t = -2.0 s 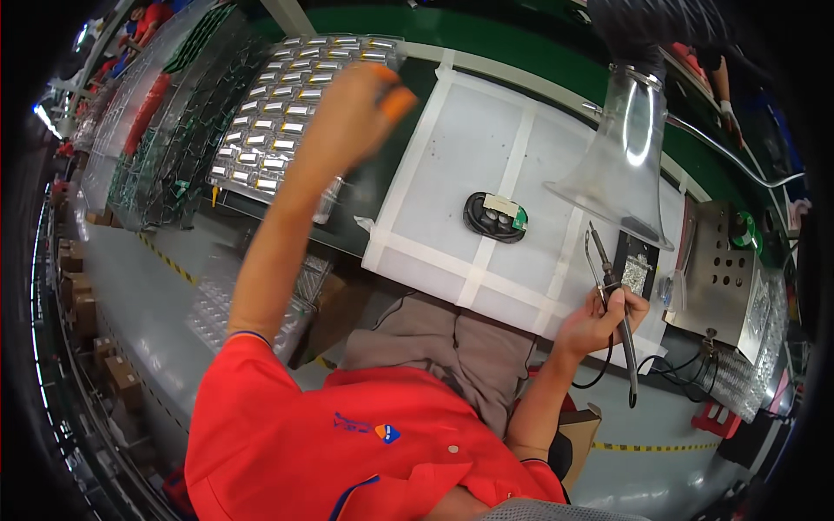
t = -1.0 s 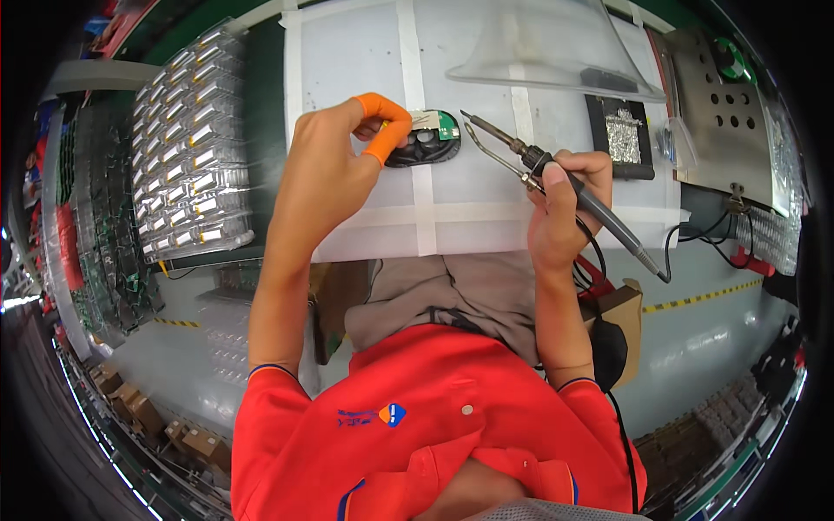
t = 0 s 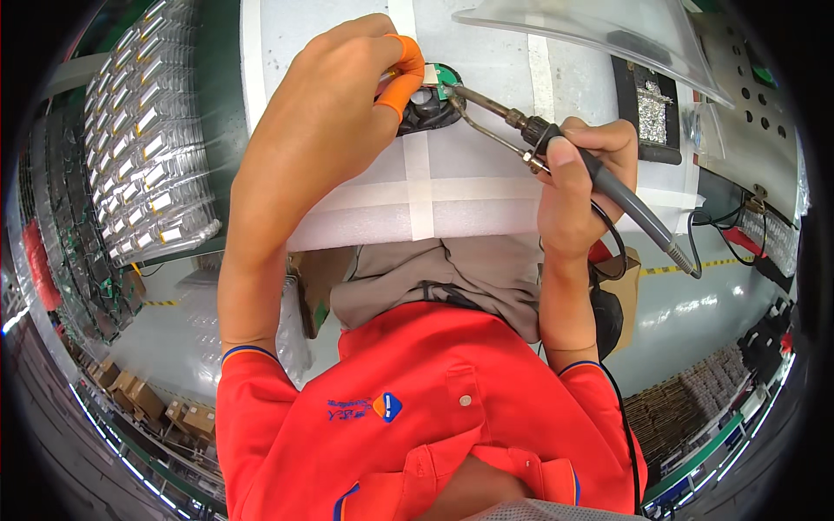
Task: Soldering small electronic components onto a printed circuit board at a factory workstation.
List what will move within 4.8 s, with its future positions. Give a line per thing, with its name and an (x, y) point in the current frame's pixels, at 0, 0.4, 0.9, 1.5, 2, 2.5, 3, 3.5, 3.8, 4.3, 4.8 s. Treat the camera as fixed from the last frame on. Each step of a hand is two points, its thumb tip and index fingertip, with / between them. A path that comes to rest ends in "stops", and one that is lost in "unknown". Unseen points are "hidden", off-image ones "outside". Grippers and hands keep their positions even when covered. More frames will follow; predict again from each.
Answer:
soldering iron: (563, 147) (560, 143) (562, 145) (634, 177) (630, 187) (623, 170) (643, 161) (644, 161) (631, 160) (584, 138) (563, 123)
black oval housing with green circuit board: (424, 102) (424, 102) (424, 102) outside hidden hidden hidden hidden hidden hidden hidden
small silver battery with yellow tape: hidden hidden hidden hidden hidden hidden hidden (163, 165) (249, 114) (389, 80) (386, 79)
right hand: (553, 139)/(574, 140) (552, 133)/(574, 137) (558, 142)/(579, 140) (634, 165)/(642, 170) (622, 173)/(624, 174) (618, 156)/(628, 162) (650, 151)/(652, 157) (650, 148)/(649, 151) (629, 146)/(640, 144) (578, 125)/(594, 127) (554, 113)/(572, 114)

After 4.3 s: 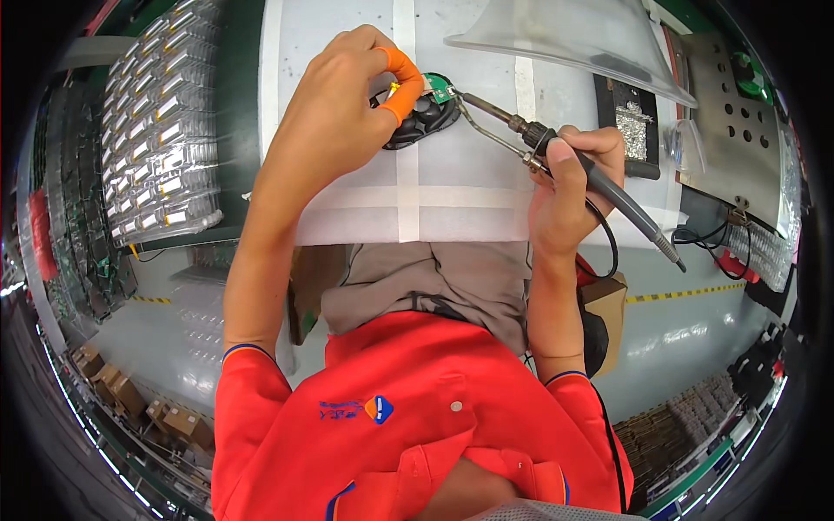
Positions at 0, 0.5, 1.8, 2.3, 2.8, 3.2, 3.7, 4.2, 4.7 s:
soldering iron: (560, 151) (541, 137) (542, 138) (546, 141) (544, 141) (554, 146) (611, 175) (600, 192) (611, 179)
black oval housing with green circuit board: (417, 112) (417, 112) (417, 112) (417, 112) (417, 112) (414, 117) outside outside hidden
left hand: (410, 81)/(406, 75) (408, 88)/(406, 81) (408, 89)/(402, 82) (408, 90)/(404, 82) (411, 88)/(405, 81) (407, 90)/(405, 85) outside outside outside
right hand: (554, 139)/(571, 141) (532, 128)/(550, 129) (534, 132)/(554, 131) (538, 133)/(560, 134) (533, 131)/(555, 133) (551, 138)/(569, 144) (609, 161)/(618, 168) (591, 174)/(601, 177) (616, 170)/(622, 174)

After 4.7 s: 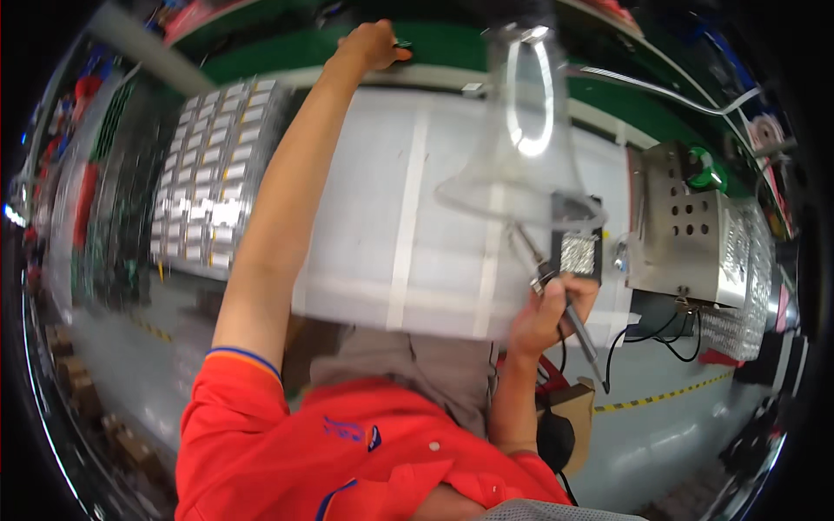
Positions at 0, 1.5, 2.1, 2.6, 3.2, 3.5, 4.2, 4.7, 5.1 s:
soldering iron: (555, 289) (519, 273) (514, 268) (511, 266) (517, 265) (519, 266) (515, 266) (517, 267) (535, 279)
black oval housing with green circuit board: (396, 51) (431, 236) (431, 236) (431, 236) (431, 236) (431, 236) (431, 236) (431, 236) (420, 228)
small silver battery with yellow tape: hidden (391, 237) (411, 229) (410, 230) (411, 230) (413, 229) (415, 228) (413, 228) (391, 217)
left hand: (404, 59)/(382, 41) (405, 233)/(400, 226) (422, 223)/(422, 220) (419, 225)/(420, 220) (416, 227)/(421, 221) (420, 227)/(422, 220) (418, 226)/(421, 220) (417, 226)/(420, 220) (403, 206)/(400, 203)
right hand: (558, 282)/(566, 285) (516, 264)/(532, 263) (510, 259)/(525, 261) (509, 258)/(523, 259) (514, 257)/(527, 257) (518, 259)/(531, 259) (513, 259)/(527, 259) (515, 260)/(528, 260) (536, 271)/(548, 275)

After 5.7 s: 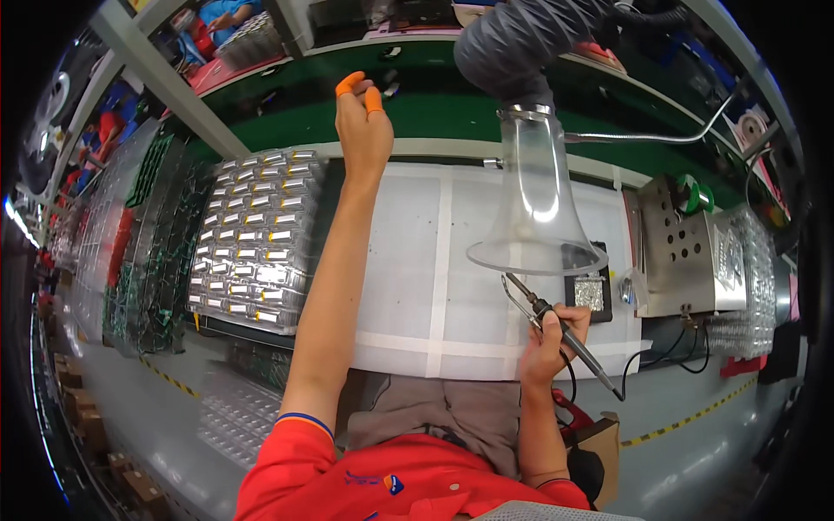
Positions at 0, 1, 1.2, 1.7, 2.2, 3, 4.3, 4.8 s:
soldering iron: (554, 322) (637, 366) (639, 370) (629, 364) (565, 347) (558, 308) stops
left hand: (366, 92)/(366, 85) (420, 131)/(417, 126) (423, 135)/(420, 128) (423, 137)/(422, 130) (424, 137)/(420, 133) (427, 146)/(425, 138) stops
right hand: (551, 313)/(562, 315) (652, 380)/(646, 358) (654, 389)/(650, 364) (642, 376)/(636, 355) (551, 341)/(571, 336) (546, 299)/(562, 300) stops

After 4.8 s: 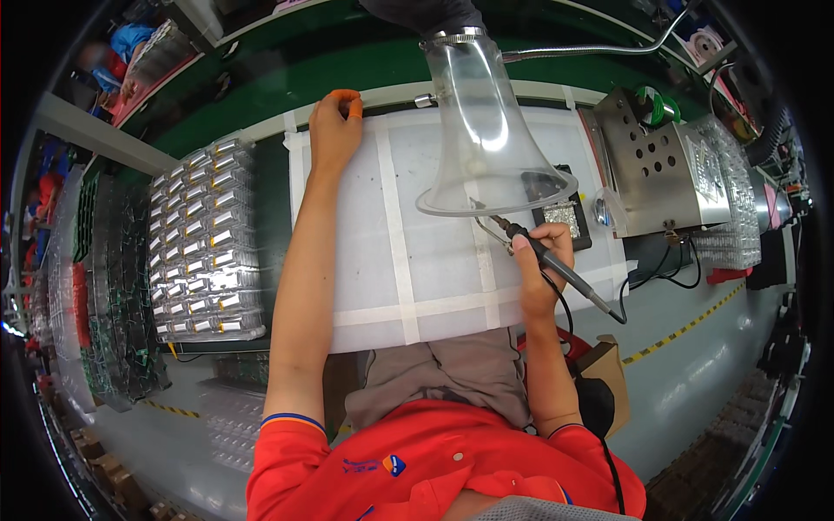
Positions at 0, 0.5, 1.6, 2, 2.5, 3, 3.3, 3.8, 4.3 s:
soldering iron: (534, 246) (533, 245) (533, 257) (528, 276) (535, 264) (556, 247) (556, 245) (552, 246) (474, 268)
small silver battery with yellow tape: hidden hidden hidden hidden hidden hidden hidden (240, 325) (407, 303)
left hand: (356, 102)/(354, 96) (359, 104)/(356, 98) (371, 72)/(348, 59) (389, 38)/(371, 25) (397, 37)/(375, 31) (426, 273)/(405, 241) (279, 292)/(257, 277) (256, 320)/(227, 316) (386, 291)/(410, 293)
right hand: (518, 237)/(534, 235) (519, 236)/(535, 234) (515, 247)/(532, 244) (503, 277)/(527, 263) (513, 258)/(534, 253) (550, 235)/(562, 236) (548, 232)/(560, 233) (547, 236)/(558, 237) (455, 294)/(465, 261)

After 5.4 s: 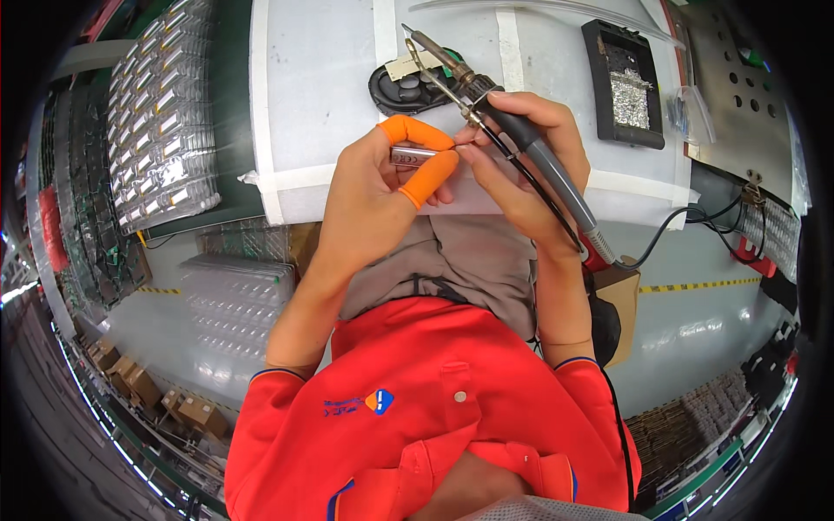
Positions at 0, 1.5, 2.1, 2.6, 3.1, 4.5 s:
soldering iron: (502, 117) (562, 119) (556, 109) (561, 112) (561, 113) (590, 125)
small silver battery with yellow tape: (413, 156) (369, 101) (401, 73) (405, 74) (402, 74) (368, 66)
left hand: (451, 159)/(446, 146) (407, 97)/(401, 92) (419, 71)/(415, 60) (421, 70)/(418, 57) (420, 70)/(418, 56) (397, 65)/(390, 62)
right hand: (469, 148)/(491, 97) (541, 115)/(556, 98) (540, 96)/(565, 100) (551, 97)/(574, 105) (549, 97)/(572, 104) (585, 106)/(602, 113)

